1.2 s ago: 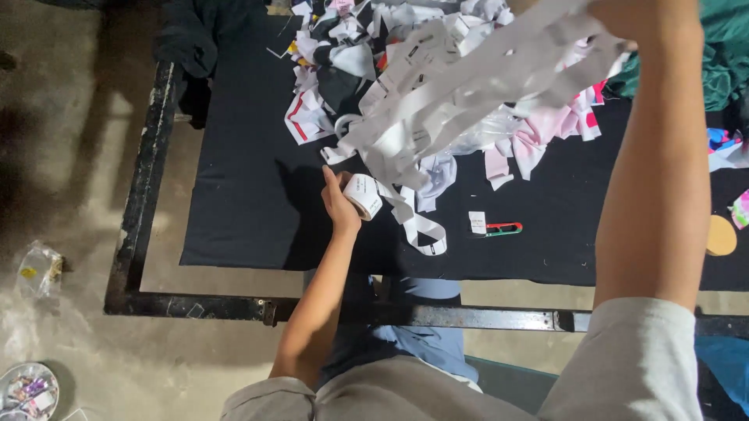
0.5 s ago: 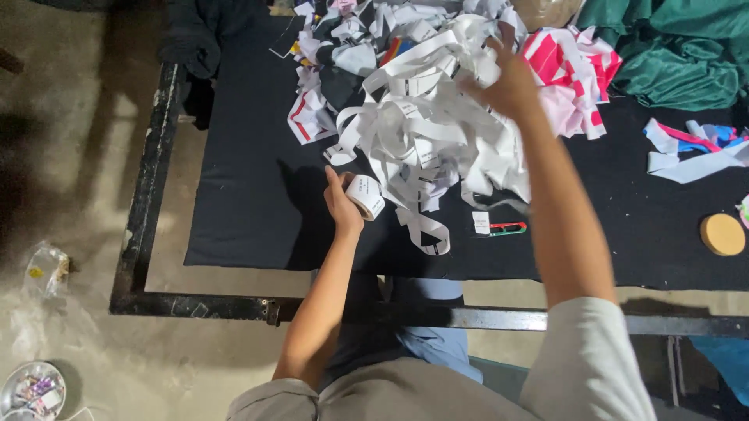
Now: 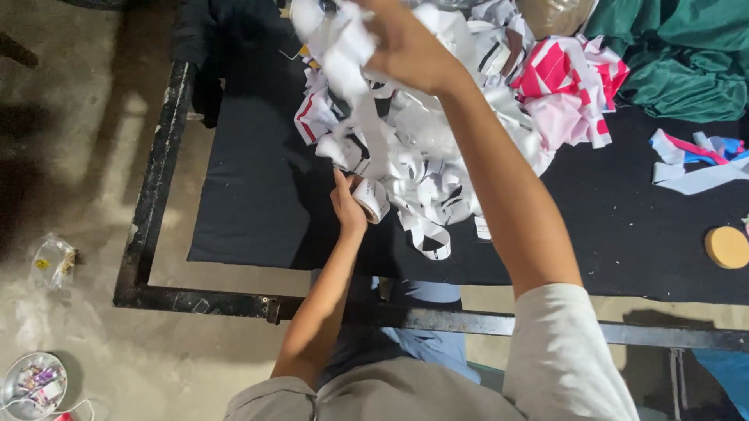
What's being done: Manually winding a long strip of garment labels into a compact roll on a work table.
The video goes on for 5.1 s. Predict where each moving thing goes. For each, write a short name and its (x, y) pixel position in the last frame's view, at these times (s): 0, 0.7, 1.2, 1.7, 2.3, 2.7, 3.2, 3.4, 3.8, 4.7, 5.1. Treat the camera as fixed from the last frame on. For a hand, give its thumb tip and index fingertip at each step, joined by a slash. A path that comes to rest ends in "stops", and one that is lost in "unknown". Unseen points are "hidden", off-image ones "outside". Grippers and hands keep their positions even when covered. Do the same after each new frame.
roll of white garment labels: (371, 200) (369, 199) (387, 214) (398, 188) (405, 202) (434, 196) (445, 206) (451, 209) (443, 215) (431, 210) (436, 211)
tangled white label strip: (392, 123) (376, 152) stops
left hand: (336, 172)/(359, 194) (335, 171)/(367, 183) (370, 192)/(388, 200) (375, 159)/(400, 174) (368, 154)/(411, 186) (409, 194)/(414, 174) (433, 230)/(433, 209) (441, 236)/(442, 214) (433, 230)/(429, 225) (422, 229)/(419, 230) (435, 231)/(422, 231)
right hand: (371, 82)/outside (424, 199)/(418, 194) (407, 207)/(405, 186) (422, 196)/(426, 182) (418, 214)/(415, 201) (442, 212)/(434, 207) (452, 223)/(441, 221) (465, 228)/(452, 223) (458, 235)/(451, 228) (433, 235)/(436, 221) (443, 228)/(440, 213)

